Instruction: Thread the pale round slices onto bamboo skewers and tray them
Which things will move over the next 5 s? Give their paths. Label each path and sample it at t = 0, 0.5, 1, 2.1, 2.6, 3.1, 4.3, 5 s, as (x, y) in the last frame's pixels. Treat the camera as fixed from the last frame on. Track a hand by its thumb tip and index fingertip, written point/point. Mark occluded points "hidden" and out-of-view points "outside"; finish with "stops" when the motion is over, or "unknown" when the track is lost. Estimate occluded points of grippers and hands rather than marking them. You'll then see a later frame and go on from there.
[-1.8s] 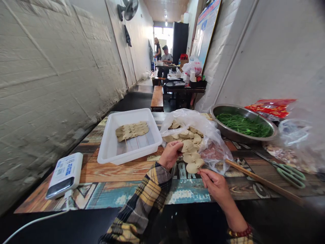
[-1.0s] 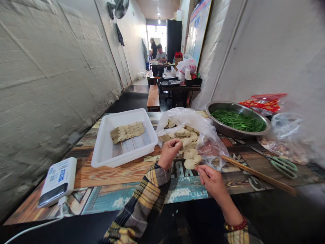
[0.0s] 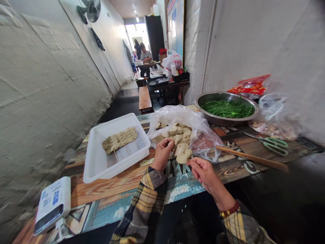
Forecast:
bamboo skewer of pale round slices: (183, 153) (182, 154) (179, 153) (181, 149) (182, 147) (175, 149) (177, 147) (180, 148)
left hand: (175, 141)/(176, 145) (176, 143)/(178, 141) (172, 139)/(173, 142) (176, 142)/(174, 143) (176, 140)/(180, 139) (167, 137)/(172, 135) (175, 141)/(176, 140) (178, 142)/(180, 141)
right hand: (190, 161)/(187, 166) (189, 163)/(186, 167) (188, 167)/(185, 169) (190, 163)/(186, 164) (190, 163)/(186, 164) (184, 164)/(180, 167) stops

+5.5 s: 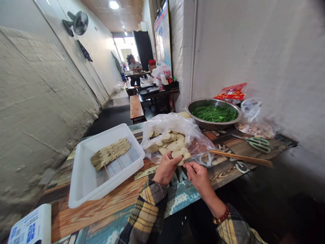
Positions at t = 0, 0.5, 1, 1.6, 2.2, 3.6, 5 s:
bamboo skewer of pale round slices: (180, 152) (181, 152) (191, 152) (197, 152) (197, 152) (184, 166) (183, 165)
left hand: (184, 156)/(183, 149) (186, 158)/(184, 150) (170, 147)/(171, 146) (169, 155)/(171, 154) (169, 158)/(170, 156) (167, 150)/(166, 147) (171, 152)/(170, 148)
right hand: (186, 164)/(183, 168) (187, 164)/(185, 170) (199, 164)/(196, 169) (204, 164)/(201, 167) (204, 164)/(201, 167) (195, 175)/(194, 182) (193, 175)/(193, 182)

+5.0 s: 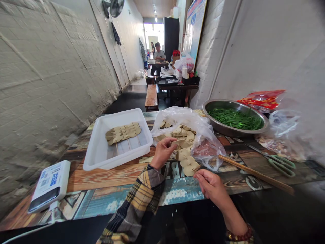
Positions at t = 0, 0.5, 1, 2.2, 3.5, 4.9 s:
left hand: (179, 145)/(178, 141) (179, 145)/(179, 142) (177, 143)/(178, 143) (175, 145)/(176, 147) (177, 144)/(179, 143) (176, 143)/(175, 148)

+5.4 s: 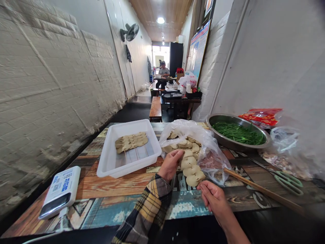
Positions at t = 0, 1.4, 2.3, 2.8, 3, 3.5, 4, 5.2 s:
bamboo skewer of pale round slices: (190, 169) (187, 167) (189, 161) (189, 161) (188, 163) (188, 163) (191, 161) (224, 160)
left hand: (184, 151)/(186, 154) (186, 152)/(184, 154) (179, 147)/(183, 146) (177, 145)/(184, 146) (182, 149)/(185, 147) (183, 149)/(185, 150) (180, 146)/(185, 145) (227, 170)/(223, 168)
right hand: (201, 183)/(199, 191) (188, 152)/(186, 152) (199, 183)/(195, 184) (203, 185)/(198, 187) (201, 186)/(196, 187) (201, 185)/(197, 186) (202, 183)/(197, 185) (232, 188)/(219, 188)

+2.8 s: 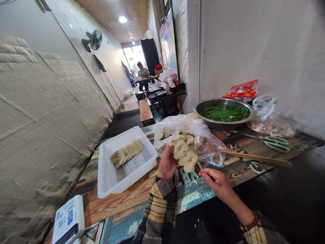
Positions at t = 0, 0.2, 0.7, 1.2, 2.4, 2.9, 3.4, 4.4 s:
bamboo skewer of pale round slices: (185, 155) (185, 157) (185, 158) (187, 155) (214, 146) (222, 144) (221, 144) (188, 159)
left hand: (170, 145)/(177, 143) (175, 147)/(178, 144) (176, 147)/(178, 147) (172, 145)/(178, 142) (217, 154)/(215, 153) (233, 157)/(231, 159) (229, 159)/(228, 160) (173, 156)/(178, 151)
right hand: (203, 174)/(200, 176) (202, 175)/(198, 177) (202, 174)/(199, 176) (202, 172)/(199, 175) (226, 168)/(216, 172) (239, 170)/(226, 173) (237, 171)/(226, 175) (203, 180)/(199, 182)

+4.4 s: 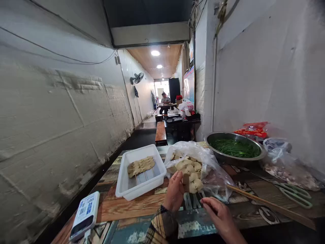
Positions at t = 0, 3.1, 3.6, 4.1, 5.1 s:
bamboo skewer of pale round slices: (193, 178) (141, 165) (142, 164) (147, 162) (147, 162)
bundle of bamboo skewers: (269, 205) (269, 205) (269, 205) (269, 205) (240, 203)
right hand: (204, 202)/(201, 205) (133, 186)/(133, 188) (142, 177)/(148, 180) (194, 186)/(191, 174) (215, 187)/(217, 192)

